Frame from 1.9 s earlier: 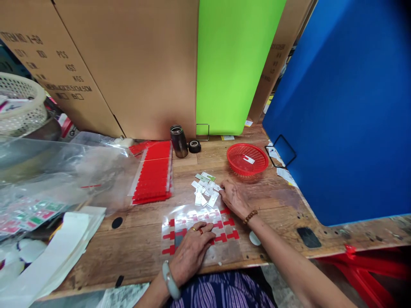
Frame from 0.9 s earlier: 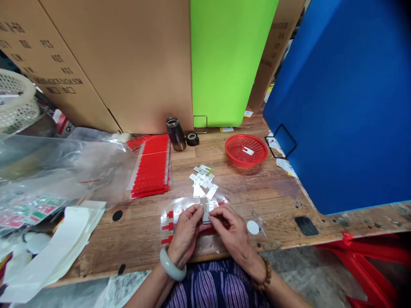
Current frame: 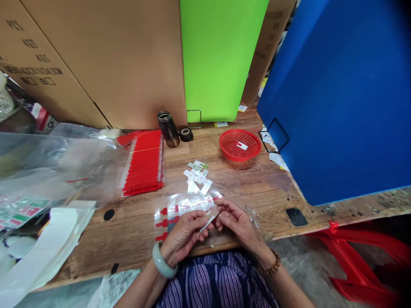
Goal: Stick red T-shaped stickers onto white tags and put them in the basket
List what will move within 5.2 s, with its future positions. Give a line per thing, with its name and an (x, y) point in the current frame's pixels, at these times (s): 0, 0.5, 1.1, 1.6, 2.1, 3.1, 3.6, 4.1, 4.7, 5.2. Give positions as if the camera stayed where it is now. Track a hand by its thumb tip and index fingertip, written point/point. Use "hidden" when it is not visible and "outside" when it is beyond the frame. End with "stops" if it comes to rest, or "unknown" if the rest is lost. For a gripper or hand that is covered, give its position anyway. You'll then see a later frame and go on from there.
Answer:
white tag: (208, 222) (206, 203) (209, 200) (209, 200) (209, 201) (209, 217) stops
red T-shaped sticker: (217, 202) (217, 202) (222, 207) (221, 205) (229, 209) (224, 213) stops
left hand: (211, 218)/(211, 219) (209, 203)/(208, 204) (214, 201)/(210, 197) (212, 202)/(209, 197) (212, 205)/(209, 198) (217, 224)/(215, 210) (218, 223)/(217, 210) (220, 220)/(217, 210) (217, 218)/(213, 211) (217, 222)/(214, 214)
right hand: (221, 214)/(218, 204) (228, 206)/(225, 209) (227, 207)/(222, 206) (227, 209)/(227, 214) (230, 211)/(232, 214) (221, 215)/(222, 218) (222, 215)/(222, 217) (222, 215)/(222, 217) (223, 216)/(221, 219) (222, 215)/(219, 216)

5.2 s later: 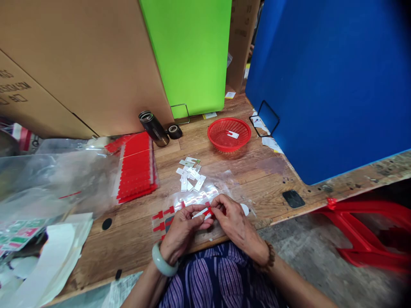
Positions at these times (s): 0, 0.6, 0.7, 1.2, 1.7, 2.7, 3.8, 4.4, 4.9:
left hand: (210, 217)/(208, 209) (208, 217)/(206, 209) (208, 217)/(206, 209) (208, 216)/(206, 209) (210, 213)/(205, 207) (208, 213)/(204, 209) (206, 214)/(203, 209) (206, 214)/(205, 211) (204, 209)/(202, 203)
right hand: (216, 209)/(212, 210) (213, 209)/(211, 211) (213, 209)/(210, 211) (213, 209)/(211, 211) (214, 207)/(211, 211) (212, 208)/(209, 211) (210, 208)/(208, 209) (205, 207)/(206, 213) (202, 216)/(206, 211)

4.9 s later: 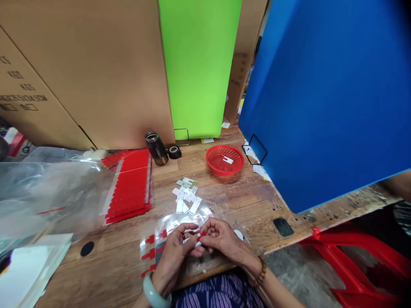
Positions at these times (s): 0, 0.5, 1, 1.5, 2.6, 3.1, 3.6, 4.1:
white tag: (193, 236) (229, 164) (227, 167) stops
red T-shaped sticker: (202, 234) (225, 162) stops
white tag: (196, 204) (196, 204) (196, 207) (195, 210) (204, 225) (205, 223) (205, 224) (201, 235)
red T-shaped sticker: hidden (218, 240) (218, 240) (218, 240) (218, 240) (219, 239) (224, 244) (209, 234)
left hand: (201, 233)/(198, 227) (197, 236)/(198, 228) (202, 253)/(209, 238) (196, 234)/(201, 231) (212, 223)/(207, 223) (211, 224)/(208, 222) (210, 227)/(206, 221) (207, 245)/(205, 231)
right hand: (199, 241)/(203, 236) (228, 169)/(230, 164) (201, 207)/(197, 203) (203, 208)/(203, 206) (227, 236)/(222, 236) (227, 238)/(225, 244) (230, 243)/(230, 243) (214, 232)/(215, 234)

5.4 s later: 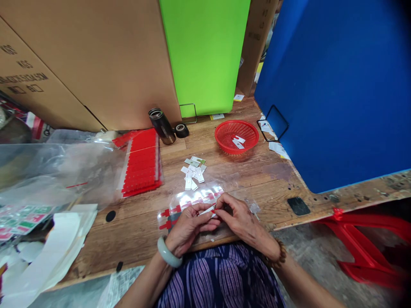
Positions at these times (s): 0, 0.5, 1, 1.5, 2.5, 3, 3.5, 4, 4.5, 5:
white tag: (207, 210) (204, 209) (204, 211) (203, 210) (203, 210) (205, 213) (205, 222) (211, 238) (216, 258) (215, 263)
red T-shaped sticker: (214, 210) (211, 210) (212, 210) (211, 209) (213, 209) (215, 212) (216, 222) (220, 238) (223, 251) (225, 266)
left hand: (215, 214)/(215, 208) (213, 211)/(210, 205) (213, 214)/(212, 208) (212, 214)/(210, 207) (211, 214)/(211, 206) (213, 217)/(212, 210) (217, 229)/(214, 218) (227, 247)/(218, 234) (232, 269)/(223, 254) (231, 274)/(221, 257)
right hand: (219, 210)/(217, 213) (219, 210)/(218, 215) (219, 206)/(216, 210) (218, 206)/(216, 209) (218, 199)/(217, 193) (216, 206)/(215, 211) (216, 213)/(220, 221) (221, 232)/(226, 235) (225, 259)/(228, 256) (228, 269)/(229, 261)

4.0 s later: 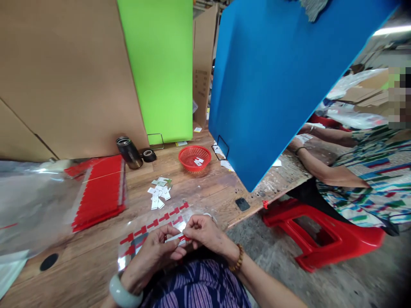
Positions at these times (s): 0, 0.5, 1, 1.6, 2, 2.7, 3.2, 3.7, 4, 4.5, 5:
white tag: (174, 238) (177, 253) (177, 257) (167, 245) (165, 235) (171, 222) (189, 163) stops
red T-shaped sticker: (182, 237) (184, 247) (186, 258) (176, 242) (175, 232) (176, 217) hidden hidden hidden hidden hidden
white tag: hidden hidden hidden hidden hidden (163, 193) (163, 193) (163, 193) (167, 190) (162, 218) (159, 214)
left hand: (186, 239)/(181, 235) (191, 257)/(185, 251) (190, 261)/(184, 254) (176, 247)/(171, 243) (174, 234)/(169, 233) (170, 225)/(168, 222) (173, 246)/(180, 234) (172, 245)/(179, 235) (172, 244)/(178, 233) (167, 218)/(167, 223) (163, 214)/(164, 219)
right hand: (183, 231)/(187, 235) (186, 253)/(190, 251) (187, 258)/(190, 255) (177, 248)/(177, 241) (176, 226)/(174, 233) (177, 211)/(180, 214) (172, 183)/(173, 179) unknown

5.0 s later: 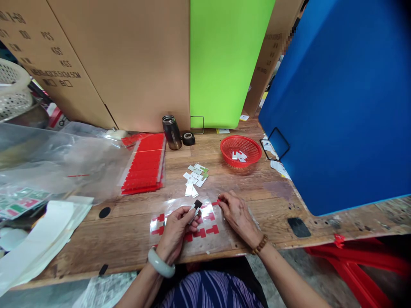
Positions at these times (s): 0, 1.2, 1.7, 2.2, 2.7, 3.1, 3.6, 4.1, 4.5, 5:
white tag: (196, 208) (200, 202) (201, 211) (202, 222) (204, 224) (204, 222) (205, 222) (202, 221) (202, 218) (201, 221)
red T-shaped sticker: (216, 203) (216, 207) (220, 213) (211, 223) (209, 224) stops
left hand: (199, 209)/(198, 213) (204, 202)/(202, 199) (204, 217)/(203, 206) (208, 230)/(208, 217) (209, 231)/(209, 218) (210, 230)/(210, 218) (211, 230)/(210, 218) (210, 223)/(207, 217) (208, 221)/(204, 214) (206, 226)/(205, 218)
right hand: (223, 202)/(219, 202) (223, 208)/(223, 213) (224, 212)/(228, 212) (216, 223)/(218, 223) (218, 222)/(218, 223) (219, 223)/(218, 223) (217, 222)/(217, 223) stops

